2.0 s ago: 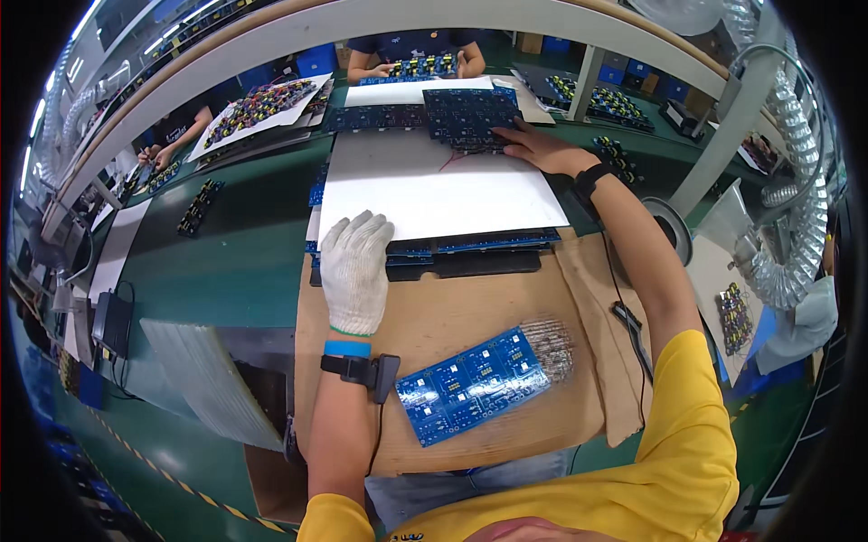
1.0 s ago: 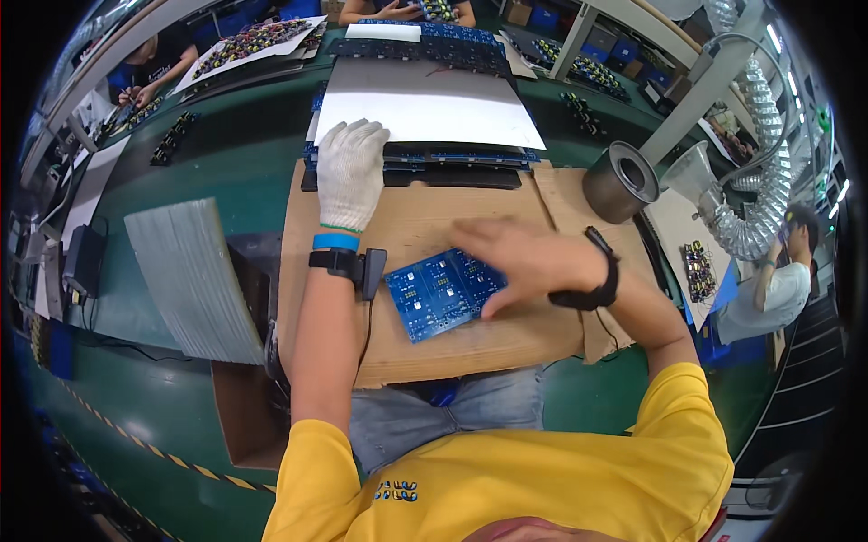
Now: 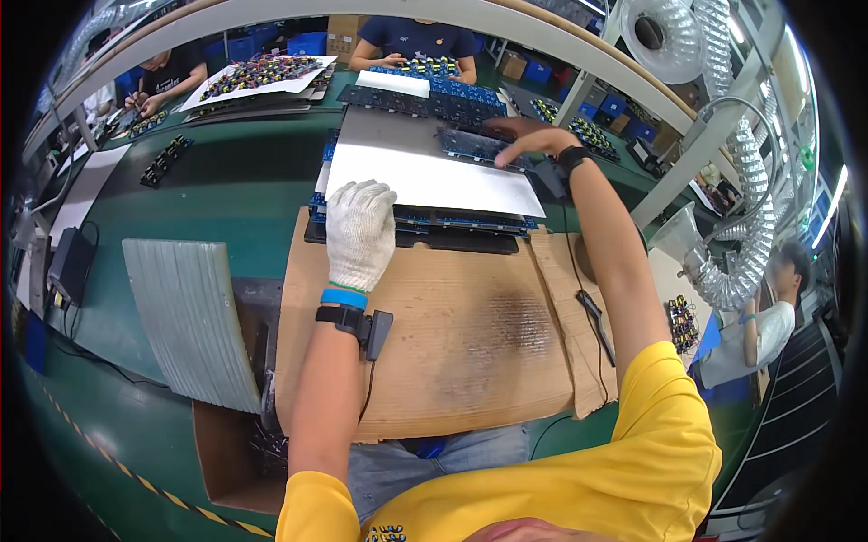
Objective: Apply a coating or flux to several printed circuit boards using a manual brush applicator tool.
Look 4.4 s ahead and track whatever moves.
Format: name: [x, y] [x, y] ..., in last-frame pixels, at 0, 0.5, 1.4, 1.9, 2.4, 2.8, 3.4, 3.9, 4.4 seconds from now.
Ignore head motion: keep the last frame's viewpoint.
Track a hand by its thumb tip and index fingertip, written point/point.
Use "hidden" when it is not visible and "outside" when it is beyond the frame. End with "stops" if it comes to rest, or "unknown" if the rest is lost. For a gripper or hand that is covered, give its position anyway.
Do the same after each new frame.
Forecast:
blue circuit board: [564, 169] [556, 167] [616, 170] [498, 331] [458, 319] [460, 323] [465, 324] [479, 343] [474, 336]
black brush: [597, 325] [597, 325] [597, 325] [597, 325] [588, 318] stops
left hand: [385, 207]/[392, 196] [386, 210]/[391, 197] [400, 207]/[404, 197] [463, 268]/[463, 270] [398, 267]/[392, 265] [395, 269]/[392, 260] [405, 294]/[383, 260] [418, 313]/[393, 279] [420, 327]/[392, 290]
right hand: [499, 159]/[493, 122] [544, 178]/[573, 177] [639, 185]/[608, 175] [582, 322]/[521, 325] [578, 329]/[595, 319] [579, 327]/[588, 315] [580, 320]/[582, 312] [588, 322]/[591, 312] [592, 329]/[597, 316]

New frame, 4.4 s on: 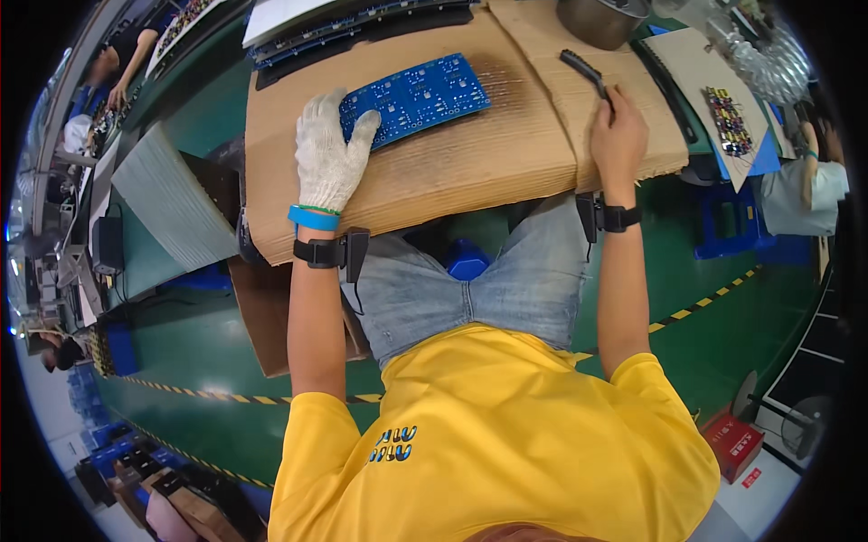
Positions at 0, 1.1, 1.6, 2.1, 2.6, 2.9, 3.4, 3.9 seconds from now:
black brush: [595, 80] [591, 86] [613, 95] [659, 64] [623, 7] outside [635, 19] [467, 101]
left hand: [372, 116]/[339, 93] [368, 124]/[339, 96] [371, 129]/[333, 97] [386, 141]/[352, 99] [392, 139]/[355, 101] [390, 139]/[356, 100] [392, 146]/[358, 100] [393, 182]/[343, 107]
right hand: [604, 101]/[609, 87] [608, 106]/[610, 98] [621, 116]/[623, 103] [671, 100]/[673, 78] [631, 4]/outside outside [648, 25]/[649, 12] [498, 108]/[483, 89]

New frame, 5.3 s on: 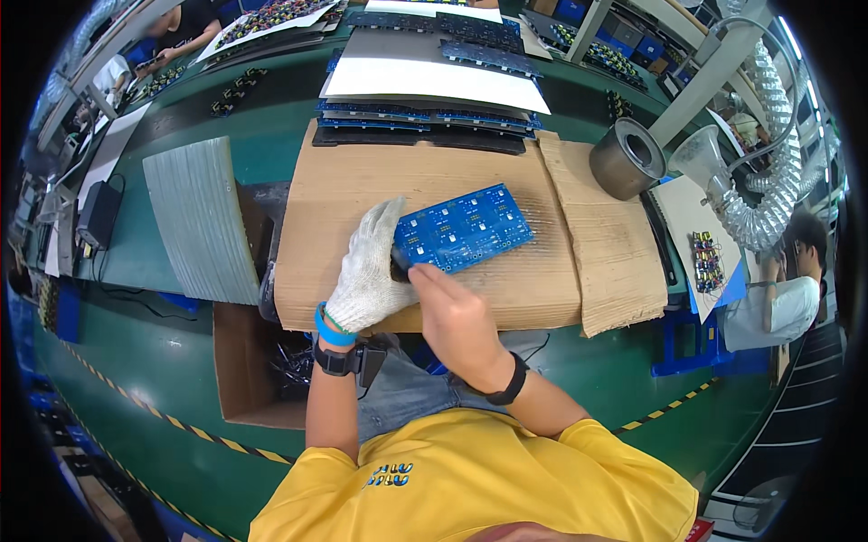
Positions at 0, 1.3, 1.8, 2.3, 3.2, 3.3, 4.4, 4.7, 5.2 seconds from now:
black brush: [408, 268] [475, 298] [529, 272] [493, 296] [527, 278] [526, 278] [522, 230] [505, 211] [531, 242]
left hand: [426, 288]/[400, 201] [418, 293]/[413, 215] [418, 292]/[417, 218] [418, 291]/[419, 221] unknown
right hand: [443, 278]/[430, 263] [506, 327]/[487, 308] [545, 302]/[538, 285] [528, 317]/[518, 302] [558, 291]/[556, 278] [555, 292]/[552, 279] [541, 261]/[534, 244] [520, 228]/[514, 211] [549, 268]/[545, 248]

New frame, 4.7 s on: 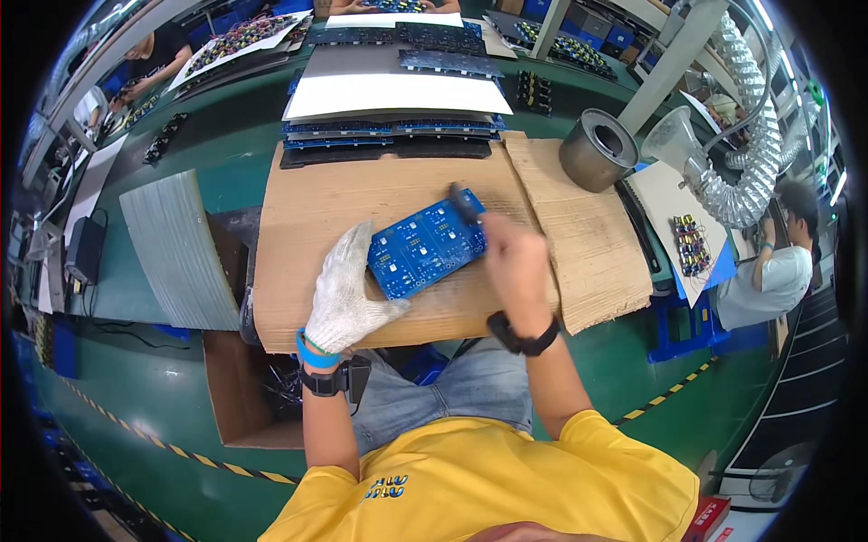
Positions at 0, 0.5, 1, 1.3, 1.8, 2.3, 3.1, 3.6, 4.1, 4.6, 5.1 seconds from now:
blue circuit board: hidden [469, 26] [469, 26] [469, 26] [469, 26] [469, 26] [469, 26] [434, 18] stops
blue circuit board: [449, 62] [449, 62] [449, 62] [449, 62] [449, 62] [449, 62] [437, 62] [433, 47] [443, 47] stops
blue circuit board: [429, 244] [432, 244] [429, 252] [492, 218] [490, 104] [442, 95] [450, 96] [450, 96] [446, 96] [449, 68] [449, 68]
black brush: [473, 217] [502, 246] [587, 231] [589, 236] [593, 243] stops
left hand: [400, 305]/[367, 225] [396, 306]/[371, 229] [394, 313]/[380, 232] [421, 266]/[439, 150] [419, 146]/[394, 67] [367, 126]/[375, 110] stops
right hand: [490, 232]/[482, 216] [524, 270]/[517, 251] [586, 258]/[590, 243] [557, 262]/[582, 198] [511, 148]/[508, 77] [454, 120]/[444, 75] [460, 74]/[457, 65] [452, 57]/[450, 48] [470, 130]/[441, 77] [492, 44]/[498, 40] [507, 112]/[511, 101]

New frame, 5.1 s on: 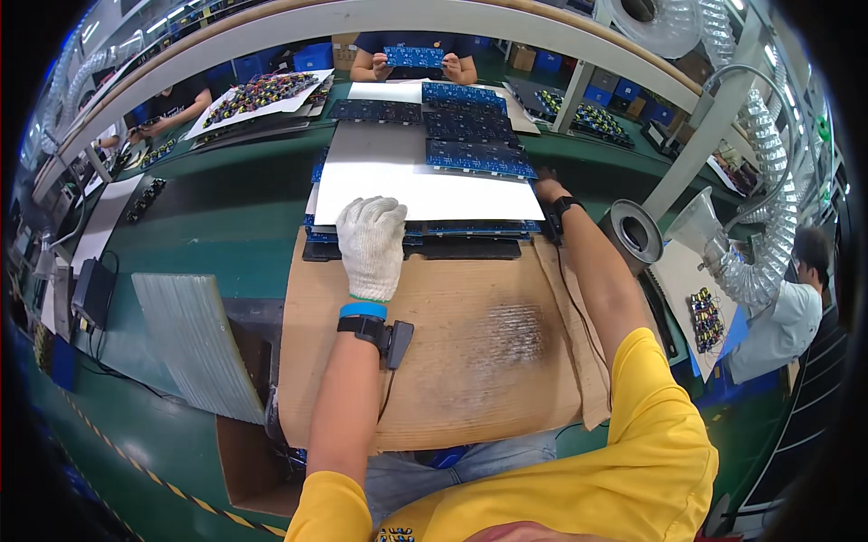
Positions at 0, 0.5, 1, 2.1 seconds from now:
blue circuit board: hidden [541, 178] [579, 149] [457, 374]
right hand: [528, 189]/[531, 176] [536, 179]/[538, 169] [584, 137]/[589, 140] [627, 343]/[638, 332]

